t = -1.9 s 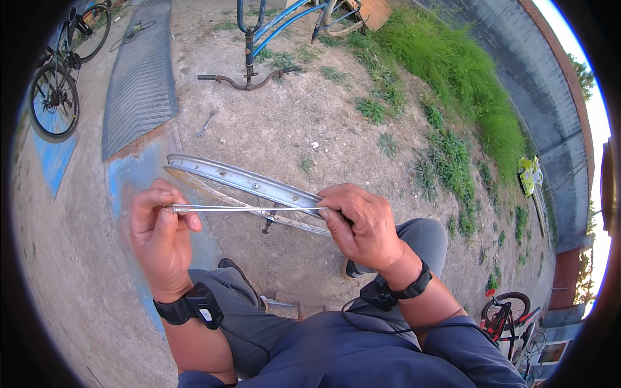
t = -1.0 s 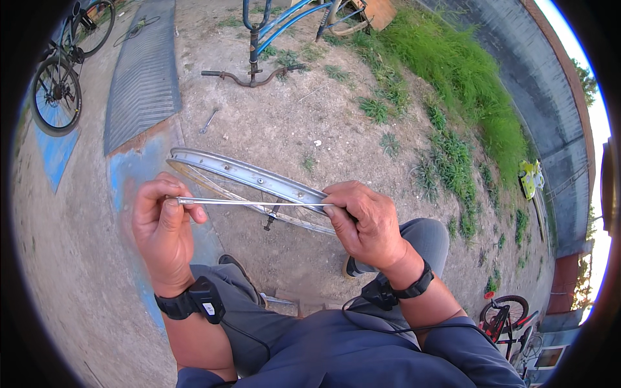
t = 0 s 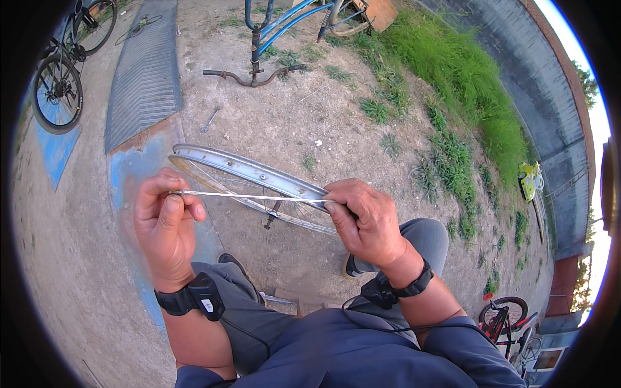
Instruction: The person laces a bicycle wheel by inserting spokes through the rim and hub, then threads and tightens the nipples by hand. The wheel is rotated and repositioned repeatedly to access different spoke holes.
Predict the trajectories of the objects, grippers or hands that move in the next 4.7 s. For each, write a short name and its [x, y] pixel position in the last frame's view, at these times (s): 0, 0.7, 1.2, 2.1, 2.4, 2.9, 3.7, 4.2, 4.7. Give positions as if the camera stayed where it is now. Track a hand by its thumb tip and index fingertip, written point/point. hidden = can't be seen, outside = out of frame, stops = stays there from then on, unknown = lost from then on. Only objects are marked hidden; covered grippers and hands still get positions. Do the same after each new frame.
silver bicycle wheel without tire: [273, 199] [273, 200] [273, 200] [279, 199] [278, 204] [282, 206] [302, 178] stops
thin metal spoke: [250, 197] [254, 199] [265, 181] [269, 153] [276, 158] [291, 165] [269, 251] [310, 260] [261, 222]
thin metal spoke with nipple: [250, 196] [254, 198] [278, 175] [296, 121] [346, 108] [365, 150] [372, 101] [372, 95] [371, 93]
left hand: [171, 198]/[179, 183] [166, 193]/[174, 186] [209, 181]/[219, 164] [221, 134]/[243, 142] [217, 136]/[238, 144] [218, 136]/[239, 146] [240, 205]/[253, 219] [315, 303]/[324, 295] [256, 249]/[257, 248]
right hand: [325, 206]/[328, 200] [329, 207]/[329, 200] [336, 199]/[340, 192] [351, 167]/[350, 163] [366, 163]/[358, 168] [345, 242]/[346, 207] [377, 149]/[380, 133] [379, 143]/[378, 130] [376, 141]/[378, 128]

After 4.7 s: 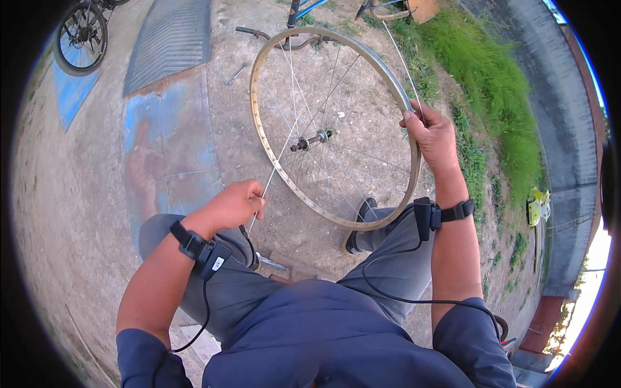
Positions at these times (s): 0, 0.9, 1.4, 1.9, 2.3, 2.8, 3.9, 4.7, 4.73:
silver bicycle wheel without tire: [322, 135] [322, 133] [323, 133] [323, 133] [323, 137] [311, 142] [317, 146] [316, 155] [316, 155]
thin metal spoke: [273, 175] [274, 181] [274, 182] [271, 181] [259, 171] [255, 170] stops
thin metal spoke with nipple: [407, 68] [409, 64] [410, 65] [411, 65] [405, 71] [368, 95] [368, 126] [323, 127] [323, 127]
left hand: [263, 201]/[264, 202] [257, 206]/[256, 205] [257, 207]/[256, 207] [254, 203]/[253, 200] [232, 187]/[233, 185] [235, 181]/[238, 177] stops
right hand: [403, 114]/[407, 103] [408, 110]/[409, 99] [409, 111]/[409, 101] [409, 111]/[409, 101] [403, 121]/[404, 108] [378, 157]/[378, 130] [358, 141]/[349, 146] [320, 153]/[319, 151] [320, 153]/[318, 151]

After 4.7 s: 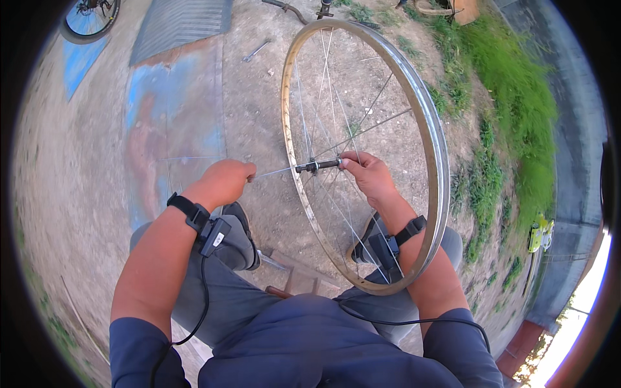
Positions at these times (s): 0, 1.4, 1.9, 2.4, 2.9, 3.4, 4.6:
silver bicycle wheel without tire: [338, 162] [342, 156] [326, 154] [292, 161] [249, 178] [240, 207] [347, 182]
thin metal spoke: [266, 175] [243, 119] [278, 138] [274, 148] [300, 140] [255, 194] [312, 163]
thin metal spoke with nipple: [350, 131] [351, 129] [338, 133] [324, 138] [396, 131] [353, 158] [322, 166]
left hand: [240, 183]/[245, 179] [239, 159]/[241, 160] [304, 156]/[305, 161] [311, 164]/[311, 168] [253, 154]/[259, 159] [229, 168]/[235, 174] [353, 108]/[328, 126]
right hand: [343, 161]/[341, 156] [341, 162]/[342, 150] [329, 162]/[326, 154] [321, 178]/[317, 176] [370, 163]/[368, 166] [340, 207]/[332, 214] [320, 242]/[313, 254]

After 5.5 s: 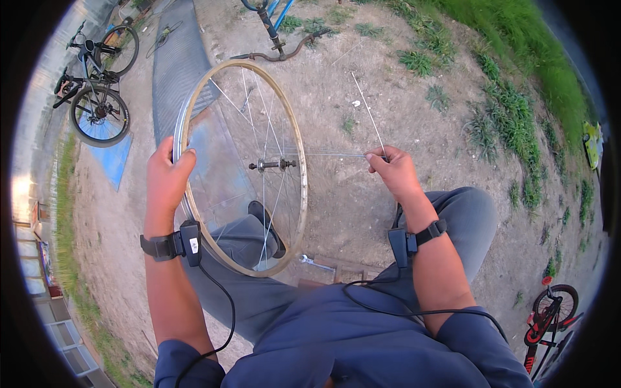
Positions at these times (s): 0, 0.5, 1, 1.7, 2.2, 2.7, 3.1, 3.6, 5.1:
silver bicycle wheel without tire: [256, 166] [250, 163] [253, 162] [255, 158] [256, 152] [254, 143] [250, 141] [253, 141] [270, 165]
thin metal spoke: [330, 155] [330, 155] [328, 158] [327, 158] [324, 159] [314, 166] [312, 166] [313, 162] [285, 162]
thin metal spoke with nipple: [369, 113] [380, 114] [375, 115] [366, 117] [358, 121] [349, 135] [348, 134] [352, 132] [294, 143]
left hand: [189, 152]/[186, 148] [181, 156]/[179, 149] [181, 155]/[179, 148] [188, 156]/[185, 147] [197, 155]/[192, 145] [180, 143]/[202, 144] [156, 152]/[213, 154] [193, 138]/[229, 147] [268, 161]/[273, 166]
right hand: [368, 156]/[365, 155] [375, 151]/[373, 154] [371, 155]/[370, 155] [365, 151]/[365, 153] [356, 153]/[359, 156] [344, 161]/[345, 163] [344, 163]/[346, 165] [347, 160]/[347, 162] [313, 169]/[315, 160]

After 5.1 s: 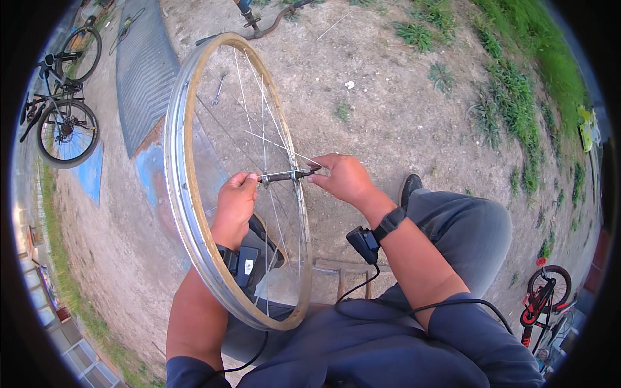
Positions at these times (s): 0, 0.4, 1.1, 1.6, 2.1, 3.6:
silver bicycle wheel without tire: [257, 179] [258, 180] [284, 170] [263, 174] [256, 172] [248, 187]
thin metal spoke: [275, 175] [276, 176] [247, 173] [227, 180] [213, 189] [230, 211]
thin metal spoke with nipple: [283, 148] [288, 152] [308, 150] [306, 138] [309, 127] [226, 170]
left hand: [254, 175]/[260, 181] [254, 175]/[259, 180] [213, 174]/[218, 180] [194, 188]/[199, 186] [162, 199]/[172, 199] [218, 242]/[212, 231]
right hand: [310, 179]/[311, 166] [309, 179]/[312, 171] [322, 180]/[327, 174] [311, 177]/[315, 171] [303, 178]/[307, 174] [246, 221]/[238, 210]

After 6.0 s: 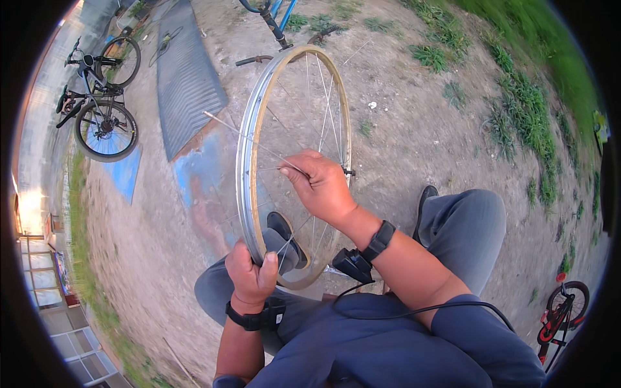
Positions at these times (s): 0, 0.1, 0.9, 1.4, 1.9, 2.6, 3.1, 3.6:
silver bicycle wheel without tire: [302, 170] [301, 169] [295, 171] [293, 170] [289, 172] stops
thin metal spoke with nipple: [255, 142] [256, 140] [272, 137] [279, 155] [279, 155] [274, 164] stops
left hand: [274, 252]/[260, 243] [274, 252]/[260, 242] [280, 250]/[266, 246] [285, 249]/[268, 248] [283, 246]/[266, 248] stops
right hand: [284, 175]/[282, 169] [285, 168]/[282, 162] [287, 173]/[285, 167] [290, 187]/[287, 181] [291, 185]/[288, 180] [290, 190]/[286, 186] stops

